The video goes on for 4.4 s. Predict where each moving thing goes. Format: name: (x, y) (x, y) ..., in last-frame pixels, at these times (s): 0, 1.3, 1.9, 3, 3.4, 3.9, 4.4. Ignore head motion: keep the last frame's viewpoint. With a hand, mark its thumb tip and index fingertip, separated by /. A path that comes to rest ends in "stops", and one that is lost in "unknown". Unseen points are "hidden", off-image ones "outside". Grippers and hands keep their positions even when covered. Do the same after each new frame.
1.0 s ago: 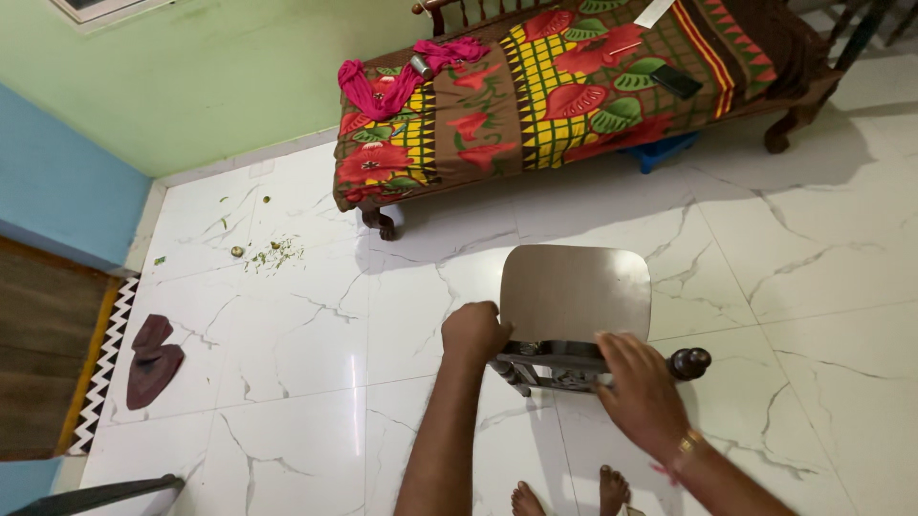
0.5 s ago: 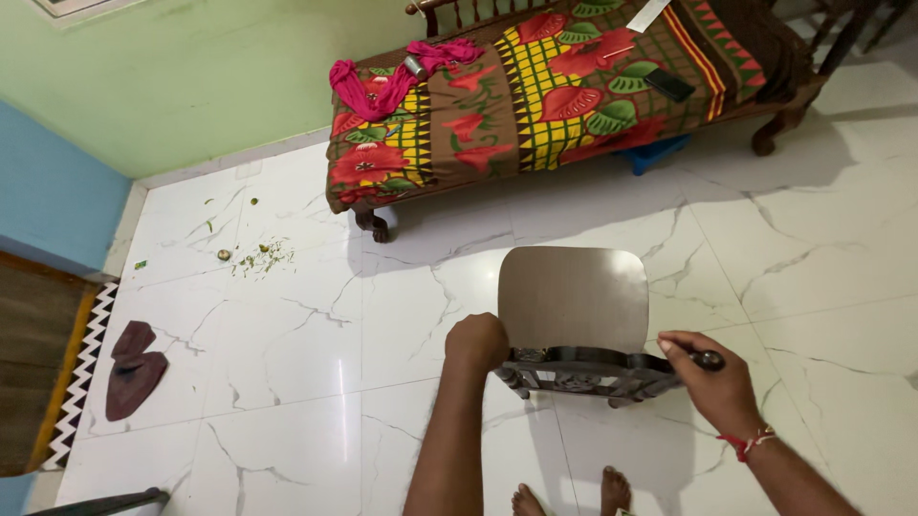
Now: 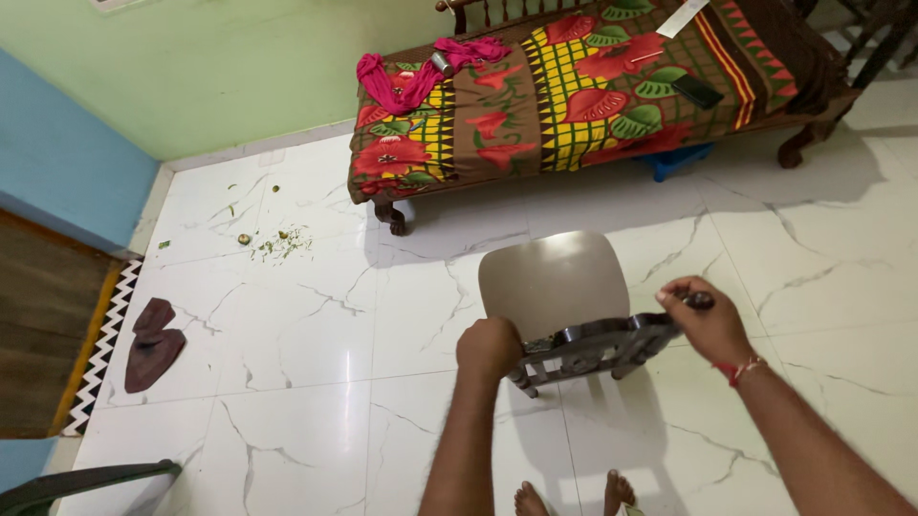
dark wooden chair with beige seat: (562, 311) (552, 309) (579, 294) (585, 295) (574, 288) (563, 281) (575, 287)
left hand: (508, 345)/(512, 347) (499, 321)/(500, 346) (522, 289)/(525, 308) (633, 349)/(641, 328) (619, 331)/(624, 321) (620, 303)/(622, 293) (542, 313)/(528, 316)
right hand: (660, 297)/(664, 294) (576, 349)/(576, 335) (590, 334)/(595, 318) (690, 324)/(696, 316) (673, 293)/(670, 291) (658, 262)/(654, 260) (631, 285)/(632, 264)

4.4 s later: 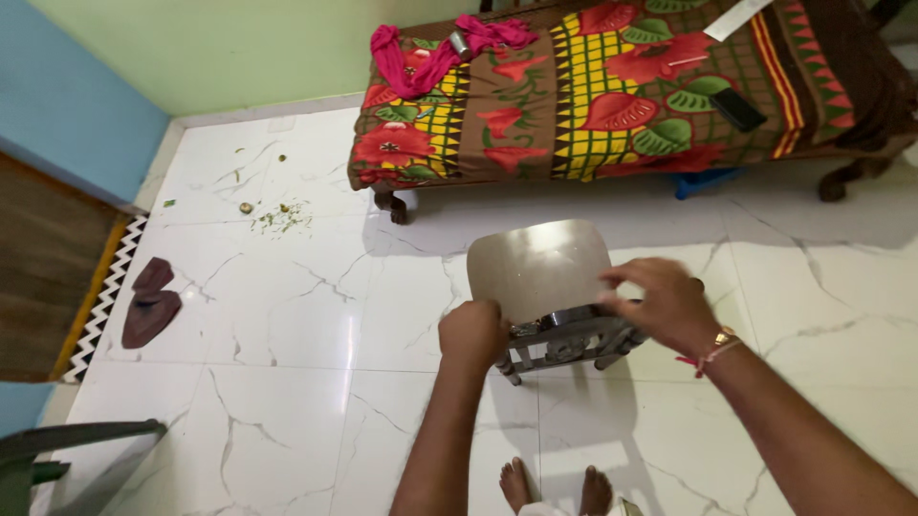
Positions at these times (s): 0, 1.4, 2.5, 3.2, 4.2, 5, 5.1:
dark wooden chair with beige seat: (548, 298) (545, 272) (543, 271) (539, 277) (525, 270) (543, 264) (543, 266)
left hand: (511, 325)/(497, 327) (479, 232)/(491, 241) (489, 275)/(490, 274) (568, 322)/(557, 307) (575, 291)/(566, 281) (502, 274)/(513, 280) (499, 270)/(512, 282)
right hand: (605, 301)/(608, 278) (565, 307)/(580, 293) (569, 305)/(577, 258) (634, 282)/(634, 289) (626, 233)/(631, 239) (585, 303)/(572, 279) (580, 301)/(581, 288)

